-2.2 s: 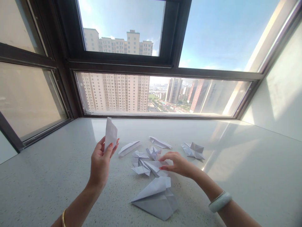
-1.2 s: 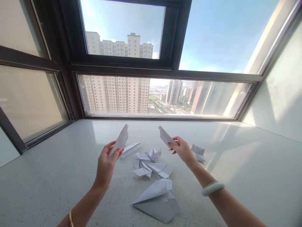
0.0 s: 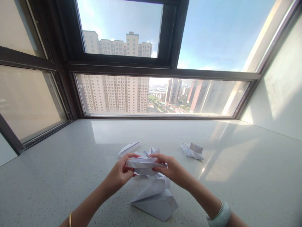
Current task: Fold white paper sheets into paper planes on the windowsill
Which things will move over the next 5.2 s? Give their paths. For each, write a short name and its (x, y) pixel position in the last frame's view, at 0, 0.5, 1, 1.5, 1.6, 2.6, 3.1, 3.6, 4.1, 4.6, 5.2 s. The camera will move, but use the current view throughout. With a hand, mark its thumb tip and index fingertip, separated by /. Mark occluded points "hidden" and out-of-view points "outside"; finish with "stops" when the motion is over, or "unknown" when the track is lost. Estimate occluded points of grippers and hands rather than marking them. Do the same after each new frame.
folded white paper boat: (143, 168) (144, 169) (139, 159) (112, 143) (111, 143) (131, 157) (140, 162) (135, 168) (140, 162) (139, 162) (143, 164)
folded white paper boat: (144, 163) (145, 166) (141, 157) (112, 142) (112, 142) (131, 157) (140, 161) (135, 167) (140, 161) (139, 161) (143, 163)
folded white paper boat: (128, 149) (128, 149) (128, 149) (128, 149) (126, 149) (145, 153) (141, 161) (136, 167) (140, 163) (140, 162) (144, 164)
left hand: (136, 172)/(141, 159) (140, 169)/(142, 167) (134, 160)/(127, 142) (107, 144)/(104, 137) (107, 144)/(104, 138) (131, 156)/(132, 150) (141, 166)/(143, 157) (142, 168)/(145, 161) (140, 163)/(141, 158) (136, 160)/(119, 144) (139, 166)/(134, 150)
right hand: (154, 169)/(148, 159) (153, 170)/(149, 164) (145, 163)/(145, 164) (138, 148)/(133, 144) (138, 149)/(133, 145) (155, 156)/(152, 161) (151, 162)/(148, 166) (145, 170)/(149, 175) (149, 166)/(152, 171) (148, 167)/(152, 151) (152, 164)/(153, 165)

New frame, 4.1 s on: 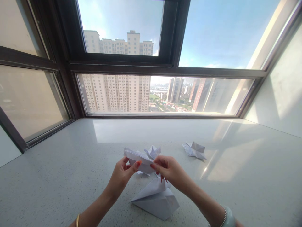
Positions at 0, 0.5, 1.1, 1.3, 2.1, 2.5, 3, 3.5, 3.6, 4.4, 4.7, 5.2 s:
folded white paper boat: (140, 161) (139, 161) (143, 163) (144, 163) (155, 157) (201, 167) stops
folded white paper boat: (140, 160) (139, 160) (143, 162) (144, 163) (155, 157) (201, 167) stops
folded white paper boat: (140, 161) (140, 161) (144, 163) (144, 164) (155, 158) (201, 168) stops
white paper plane: (160, 169) (160, 169) (160, 169) (160, 169) (160, 169) (160, 169) (160, 169) (160, 169) (160, 169) (160, 163) (164, 160) (174, 146)
large white paper plane: (156, 199) (156, 199) (156, 199) (156, 199) (156, 199) (156, 199) (156, 199) (156, 199) (156, 199) (156, 199) (156, 199) (164, 205)
left hand: (140, 162)/(141, 157) (136, 159)/(120, 143) (140, 165)/(135, 149) (137, 160)/(140, 158) (136, 157)/(139, 162) (131, 156)/(137, 160) (132, 156)/(137, 162) (132, 156)/(137, 162) (132, 157)/(137, 164) (134, 174)/(141, 168) (150, 189)/(151, 179) (155, 217)/(163, 198)
right hand: (150, 165)/(153, 170) (149, 167)/(153, 150) (153, 163)/(154, 164) (154, 162)/(154, 160) (168, 152)/(169, 156) (206, 161)/(211, 167) (206, 163)/(209, 163) (202, 151)/(203, 148) (183, 152)/(181, 150) (162, 159)/(162, 164) (165, 152)/(165, 159) (175, 144)/(174, 146)

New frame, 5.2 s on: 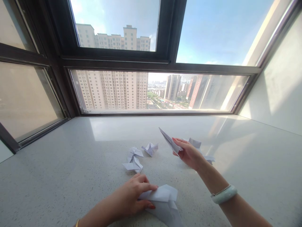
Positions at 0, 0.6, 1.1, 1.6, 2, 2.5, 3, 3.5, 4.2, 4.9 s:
white paper plane: (171, 142) (169, 143) (163, 157) (161, 183) stops
large white paper plane: (161, 199) (160, 196) (140, 153) (145, 162) (150, 159) (147, 163) (145, 161) (147, 162) (146, 164) (138, 155)
left hand: (153, 211)/(161, 193) (151, 186)/(150, 197) (133, 154)/(136, 158) (138, 159)/(141, 160) (132, 155)/(132, 148) (140, 167)/(142, 153) (140, 167)/(145, 158) (147, 170)/(152, 171) (148, 172)/(150, 176) (141, 163)/(143, 169)
right hand: (172, 140)/(171, 142) (171, 141)/(170, 143) (163, 150)/(162, 155) (151, 166)/(148, 161) (156, 155)/(154, 156) (154, 159)/(155, 162) (152, 161)/(154, 164) (151, 162)/(158, 163) (150, 164)/(146, 159) (154, 166)/(153, 164)

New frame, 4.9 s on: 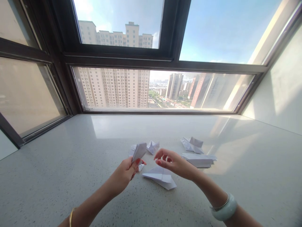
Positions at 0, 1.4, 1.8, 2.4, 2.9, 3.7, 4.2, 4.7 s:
white paper plane: (161, 180) (150, 164) (150, 165) (148, 169) (145, 163) (152, 166) (173, 178) (182, 177)
large white paper plane: (139, 153) (139, 158) (145, 166) (145, 169) (144, 163) (151, 166) (175, 178) (189, 178)
left hand: (142, 160)/(145, 166) (141, 160)/(142, 172) (148, 174)/(149, 183) (149, 180)/(150, 190) (144, 163)/(150, 179) (153, 175)/(154, 181) (159, 192)/(160, 188) (161, 208)/(158, 215)
right hand: (155, 164)/(155, 162) (159, 169)/(157, 173) (153, 181)/(155, 185) (155, 182)/(151, 184) (157, 165)/(155, 147) (148, 167)/(149, 168) (177, 170)/(178, 177) unknown

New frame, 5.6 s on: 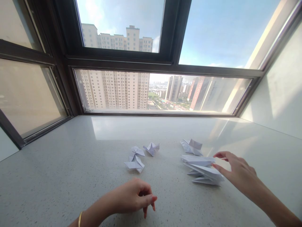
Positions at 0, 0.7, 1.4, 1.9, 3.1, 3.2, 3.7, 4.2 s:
small white origami piece: (152, 149) (149, 148) (148, 165) (147, 166) (145, 164) (145, 165) (146, 169) (149, 172)
left hand: (159, 199)/(155, 213) (155, 190)/(152, 206) (144, 163)/(144, 156) (145, 164)/(145, 165) (143, 160)/(143, 160) (144, 162)/(145, 164) (148, 167)/(146, 172) (153, 179)/(154, 181)
right hand: (213, 163)/(214, 159) (152, 157)/(150, 151) (154, 156)/(148, 157) (150, 164)/(149, 156) (149, 165)/(151, 172) (149, 165)/(150, 172) (148, 167)/(147, 170) (148, 168)/(151, 174)

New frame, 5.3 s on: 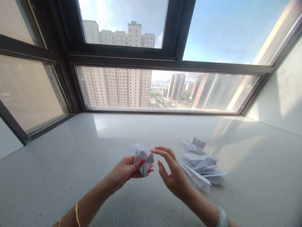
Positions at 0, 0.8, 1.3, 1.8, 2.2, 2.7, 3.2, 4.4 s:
small white origami piece: (144, 162) (146, 160) (145, 164) (145, 168) (149, 171) (146, 161) (141, 157) (125, 143)
left hand: (145, 160)/(150, 162) (148, 165)/(146, 149) (148, 169)/(147, 163) (148, 161)/(143, 163) (151, 167)/(146, 171) (136, 152)/(156, 168) (143, 158)/(151, 166) (129, 145)/(132, 145)
right hand: (159, 164)/(151, 153) (155, 158)/(152, 153) (155, 167)/(150, 167) (150, 164)/(149, 164) (150, 164)/(152, 169) (160, 171)/(151, 168) (159, 169)/(149, 158) (152, 161)/(151, 166)

